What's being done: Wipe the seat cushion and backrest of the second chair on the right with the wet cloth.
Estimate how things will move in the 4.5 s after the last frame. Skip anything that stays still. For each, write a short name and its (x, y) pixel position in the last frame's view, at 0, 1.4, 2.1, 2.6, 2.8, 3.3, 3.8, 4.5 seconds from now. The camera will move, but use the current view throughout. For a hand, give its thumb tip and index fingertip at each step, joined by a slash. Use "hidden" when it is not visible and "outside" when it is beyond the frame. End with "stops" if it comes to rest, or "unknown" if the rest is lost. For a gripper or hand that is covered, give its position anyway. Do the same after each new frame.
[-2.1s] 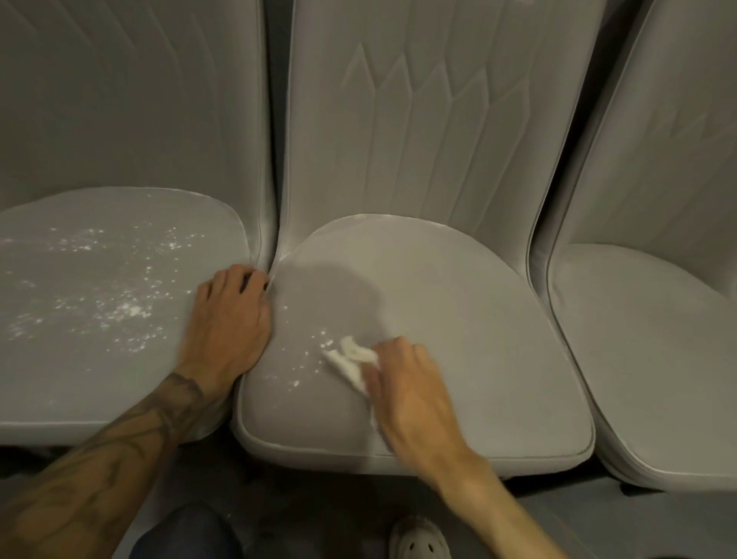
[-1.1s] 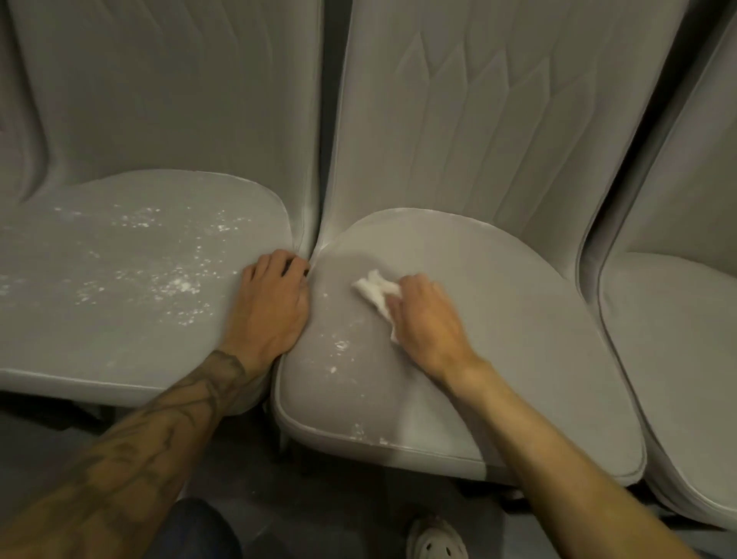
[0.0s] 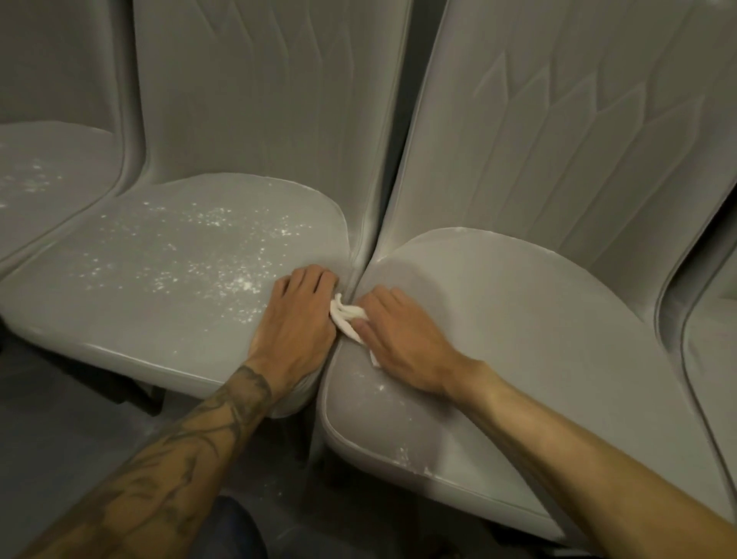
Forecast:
white cloth: (350, 320) (341, 336) (330, 432) (379, 402) (368, 427) (317, 381) (306, 377) (380, 437)
left hand: (328, 311)/(330, 294) (292, 314)/(294, 304) stops
right hand: (358, 317)/(364, 317) (355, 331)/(361, 330) (344, 423)/(348, 415) (398, 397)/(402, 398) (387, 421)/(390, 424) (338, 378)/(345, 373) (327, 389)/(335, 378) (401, 436)/(414, 443)

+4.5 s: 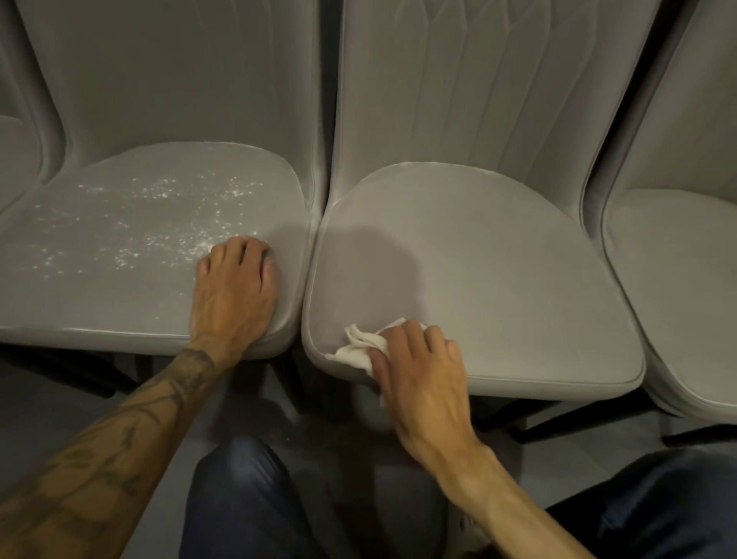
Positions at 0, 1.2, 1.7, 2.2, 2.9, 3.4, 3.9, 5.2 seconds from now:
white cloth: (362, 348) (344, 354) (338, 357) (393, 354) (430, 351) (516, 312) (484, 267) (471, 171)
left hand: (265, 261)/(262, 255) (288, 268)/(282, 266) (307, 282)/(300, 275) (306, 280)/(299, 273) (305, 278)/(300, 271) (308, 278)/(300, 270) (343, 239)/(335, 233) (352, 240)/(347, 233)
right hand: (379, 341)/(391, 348) (363, 336)/(384, 345) (357, 340)/(374, 352) (415, 339)/(429, 350) (452, 340)/(463, 352) (542, 307)/(550, 321) (502, 273)/(512, 269) (457, 179)/(462, 168)

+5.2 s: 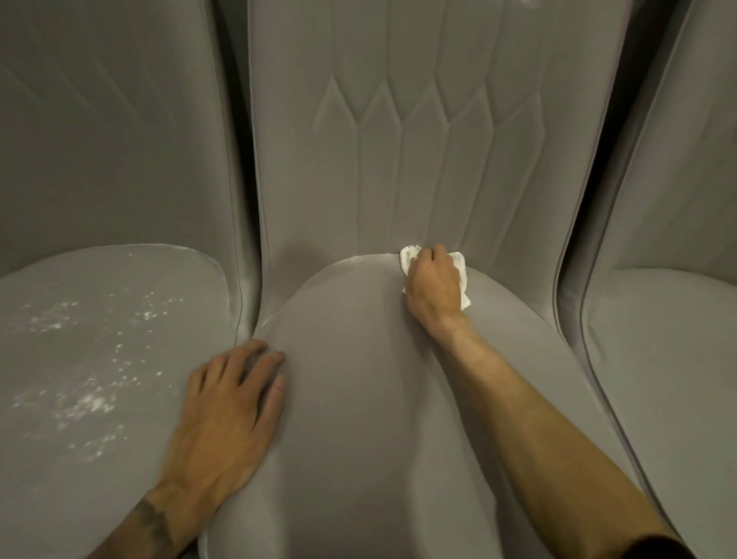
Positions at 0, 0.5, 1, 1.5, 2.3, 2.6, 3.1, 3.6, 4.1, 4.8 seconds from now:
white cloth: (428, 265) (377, 262) (366, 263) (365, 262) (346, 268) (304, 296) (290, 303) (256, 338) (306, 293) (292, 301)
left hand: (276, 382)/(277, 363) (275, 383)/(276, 366) (273, 380)/(279, 364) (272, 380)/(277, 365) (270, 381)/(276, 363) (271, 382)/(276, 363) (263, 382)/(268, 367) (238, 388)/(242, 380) stops
right hand: (414, 276)/(419, 261) (396, 269)/(397, 266) (384, 264)/(386, 266) (380, 258)/(383, 264) (354, 266)/(360, 266) (312, 294)/(309, 290) (301, 296)/(299, 295) (267, 333)/(259, 338) (317, 284)/(308, 284) (301, 296)/(297, 294)

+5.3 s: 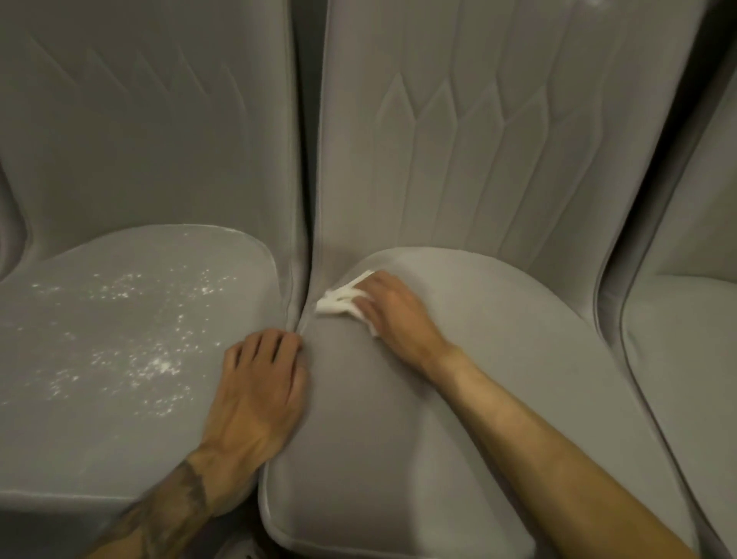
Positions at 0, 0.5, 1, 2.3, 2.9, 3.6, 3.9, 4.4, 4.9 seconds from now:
white cloth: (347, 301) (412, 291) (469, 176) outside outside (597, 105) (624, 5) (592, 91) (542, 207)
left hand: (295, 362)/(296, 355) (328, 293)/(326, 290) (363, 132)/(356, 97) (365, 19)/outside stops
right hand: (354, 296)/(342, 293) (421, 294)/(410, 284) (480, 181)/(471, 164) outside outside (606, 111)/(610, 99) (653, 2)/outside (616, 88)/(614, 83) (551, 213)/(548, 208)

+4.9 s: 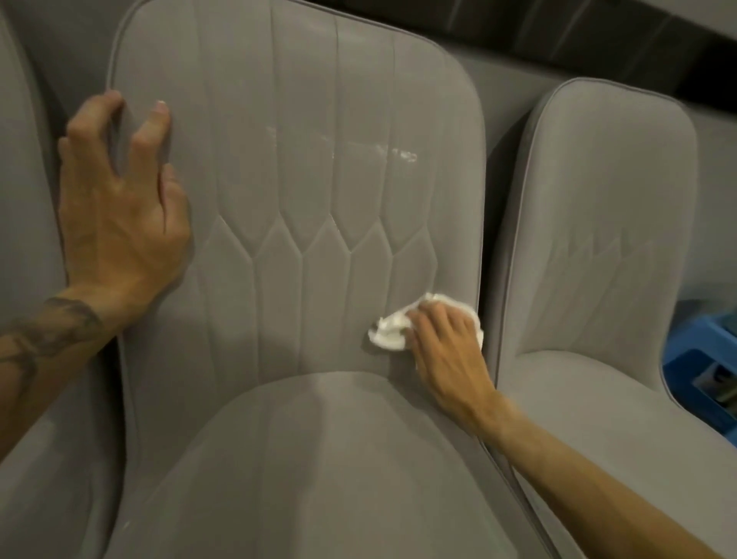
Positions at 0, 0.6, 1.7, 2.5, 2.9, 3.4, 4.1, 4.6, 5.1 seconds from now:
white cloth: (403, 325) (391, 284) (383, 75) (379, 60) (369, 79) (367, 97) (337, 302) (331, 348) (329, 302)
right hand: (412, 332)/(409, 323) (400, 283)/(399, 269) (402, 74)/(405, 69) (392, 64)/(396, 60) (384, 79)/(389, 70) (384, 99)/(390, 92) (351, 307)/(341, 290) (346, 352)/(334, 333) (343, 307)/(334, 287)

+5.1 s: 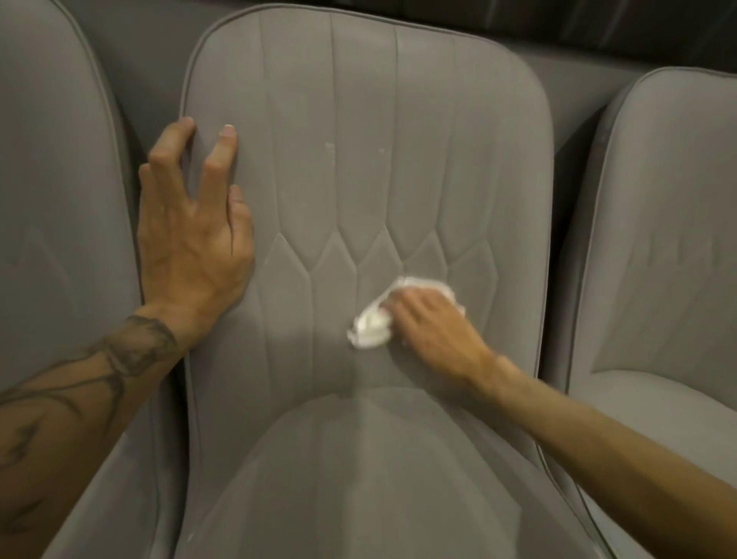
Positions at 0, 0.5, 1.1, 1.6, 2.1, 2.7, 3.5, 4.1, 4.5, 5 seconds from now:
white cloth: (381, 317) (362, 119) (352, 86) (351, 187) (348, 236) (349, 381) (295, 80) (281, 206) (275, 192) (286, 296)
right hand: (395, 323)/(386, 302) (385, 126)/(387, 112) (378, 95)/(381, 81) (367, 199)/(365, 181) (363, 249)/(357, 228) (362, 376)/(348, 364) (323, 89)/(327, 73) (291, 210)/(289, 198) (293, 202)/(292, 187) (301, 301)/(296, 282)

